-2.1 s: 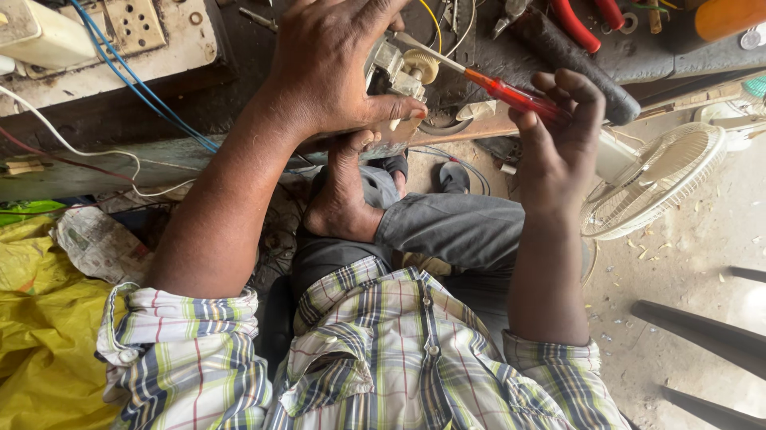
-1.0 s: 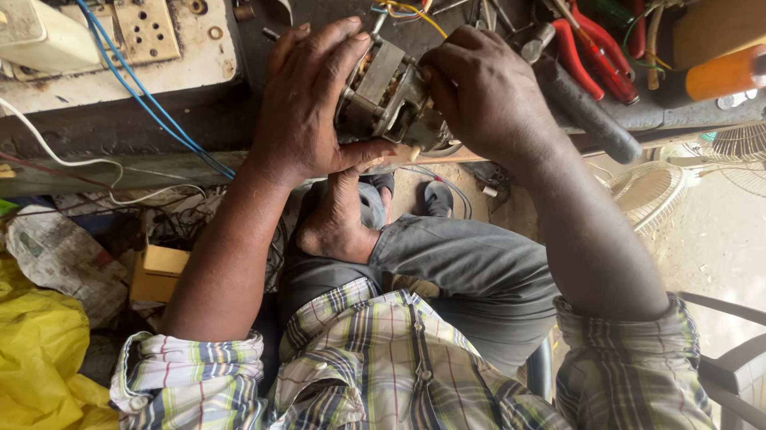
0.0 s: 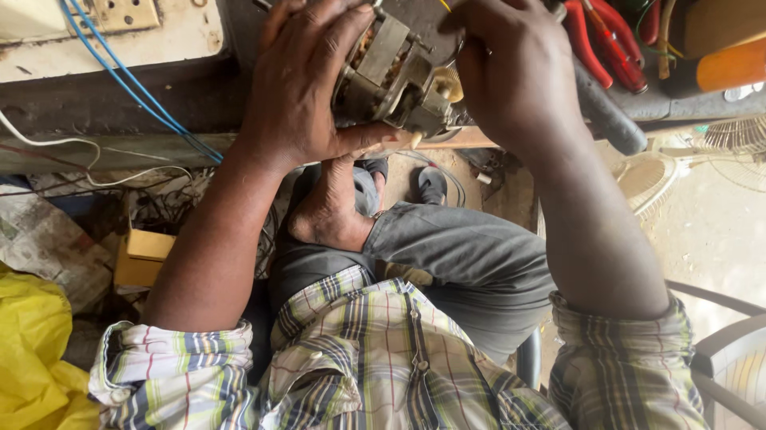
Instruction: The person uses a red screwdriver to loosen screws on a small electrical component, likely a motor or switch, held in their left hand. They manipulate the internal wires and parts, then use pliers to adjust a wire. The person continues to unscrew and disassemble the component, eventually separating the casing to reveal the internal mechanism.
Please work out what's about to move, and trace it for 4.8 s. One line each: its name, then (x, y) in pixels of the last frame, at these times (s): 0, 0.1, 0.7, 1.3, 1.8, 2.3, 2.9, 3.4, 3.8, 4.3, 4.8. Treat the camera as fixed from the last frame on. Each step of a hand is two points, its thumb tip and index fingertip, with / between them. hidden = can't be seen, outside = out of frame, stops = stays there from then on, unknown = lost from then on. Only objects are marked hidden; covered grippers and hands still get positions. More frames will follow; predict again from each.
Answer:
fan motor body with copper windings and shaft: (377, 57) (380, 52) (379, 53) (380, 58) (374, 60) (375, 61) (387, 61) (381, 59) (353, 56) (352, 60) (360, 58)
metal motor end cover with gearbox: (421, 96) (422, 92) (423, 91) (424, 95) (416, 99) (419, 96) (432, 98) (431, 89) (411, 76) (408, 75) (422, 74)
left hand: (394, 141)/(360, 9) (401, 141)/(363, 5) (391, 144)/(358, 7) (391, 149)/(364, 7) (394, 146)/(356, 9) (396, 145)/(362, 9) (400, 151)/(369, 16) (402, 149)/(382, 30) (385, 128)/(354, 16) (366, 108)/(362, 27) (369, 106)/(363, 28)
right hand: (466, 49)/(445, 35) (460, 50)/(440, 43) (482, 67)/(454, 54) (469, 54)/(446, 37) (437, 52)/(437, 53) (453, 60)/(454, 53) (466, 75)/(477, 66) (528, 50)/(554, 1) (429, 141)/(443, 54) (416, 104)/(411, 33) (437, 101)/(432, 35)

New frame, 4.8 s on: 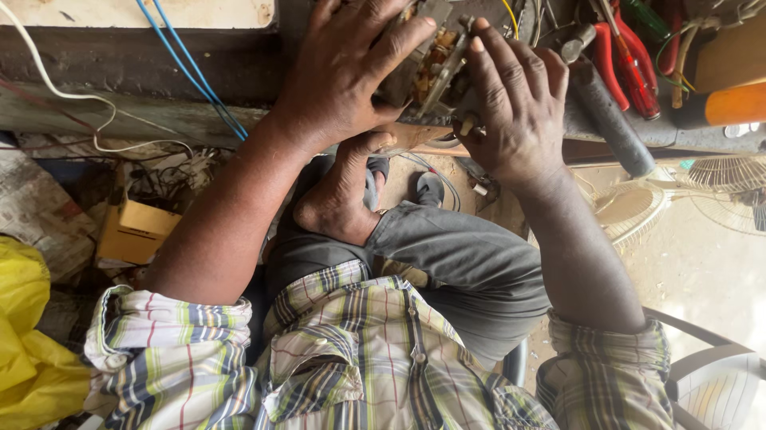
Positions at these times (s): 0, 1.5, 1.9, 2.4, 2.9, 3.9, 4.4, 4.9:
fan motor body with copper windings and shaft: (409, 55) (404, 58) (406, 58) (409, 62) (421, 63) (452, 61) stops
metal motor end cover with gearbox: (463, 79) (500, 105) (524, 92) (539, 90) (528, 94) (513, 98) (518, 97) (511, 95)
left hand: (404, 104)/(421, 25) (405, 107)/(424, 33) (399, 105)/(419, 30) (402, 107)/(421, 31) (420, 131)/(429, 32) (509, 90)/(496, 92) (510, 89)/(503, 93) (519, 77)/(500, 77)
right hand: (470, 107)/(483, 42) (497, 126)/(538, 68) (507, 117)/(562, 71) (509, 117)/(566, 68) (491, 113)/(563, 61) (494, 119)/(544, 62) (499, 116)/(546, 63) (500, 117)/(550, 70)

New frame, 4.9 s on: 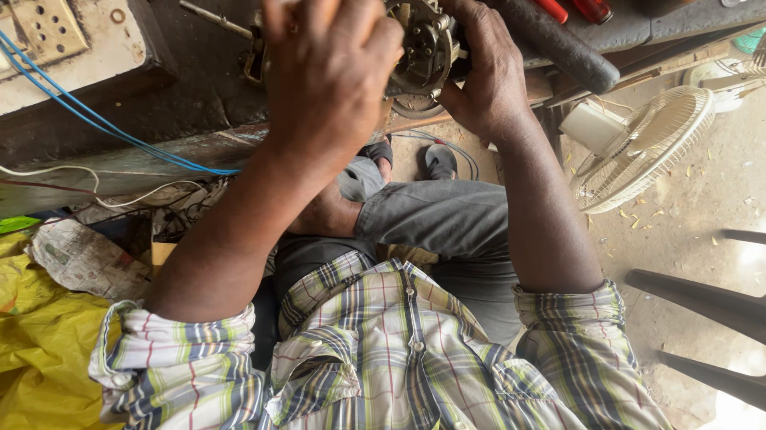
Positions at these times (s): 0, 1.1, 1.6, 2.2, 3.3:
left hand: (395, 32)/(379, 39) (290, 120)/(279, 117) (109, 28)/(105, 17) (414, 44)/(414, 42) (418, 36)/(418, 37)
right hand: (427, 73)/(447, 8) (437, 77)/outside stops

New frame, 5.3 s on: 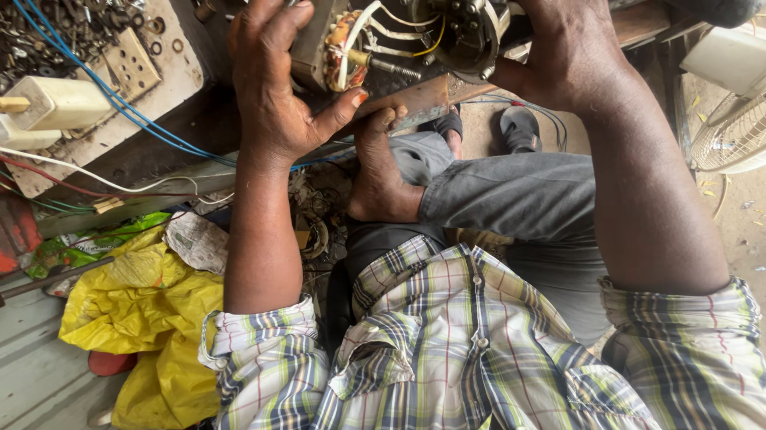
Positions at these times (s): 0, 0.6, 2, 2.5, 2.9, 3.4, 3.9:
fan motor body with copper windings and shaft: (321, 45) (305, 47) hidden (294, 46) (306, 42) (296, 49) (308, 45)
metal motor end cover with gearbox: (470, 33) (474, 19) (437, 30) (425, 30) (414, 40) (423, 50) (431, 58)
left hand: (364, 92)/(304, 11) (356, 84)/(284, 4) unknown
right hand: (483, 67)/outside (494, 45)/outside (444, 68)/outside (428, 75)/(453, 4) (420, 80)/(430, 19) (424, 82)/(444, 35) (436, 89)/(456, 57)

